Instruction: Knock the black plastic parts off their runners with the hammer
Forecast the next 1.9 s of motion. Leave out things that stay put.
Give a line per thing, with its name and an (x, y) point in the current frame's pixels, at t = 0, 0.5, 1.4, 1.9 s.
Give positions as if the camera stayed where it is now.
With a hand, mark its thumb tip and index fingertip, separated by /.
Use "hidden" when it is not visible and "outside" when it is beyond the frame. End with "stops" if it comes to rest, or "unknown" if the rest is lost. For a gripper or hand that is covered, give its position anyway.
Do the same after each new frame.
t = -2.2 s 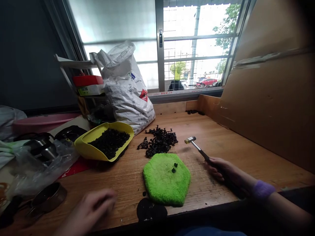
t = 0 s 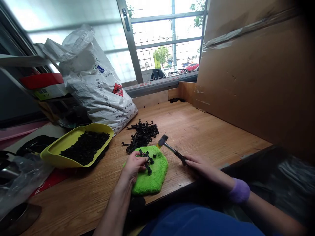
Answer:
right hand: (186, 161)/(181, 163) (180, 161)/(182, 164) (181, 160)/(183, 165) (183, 162)/(185, 168)

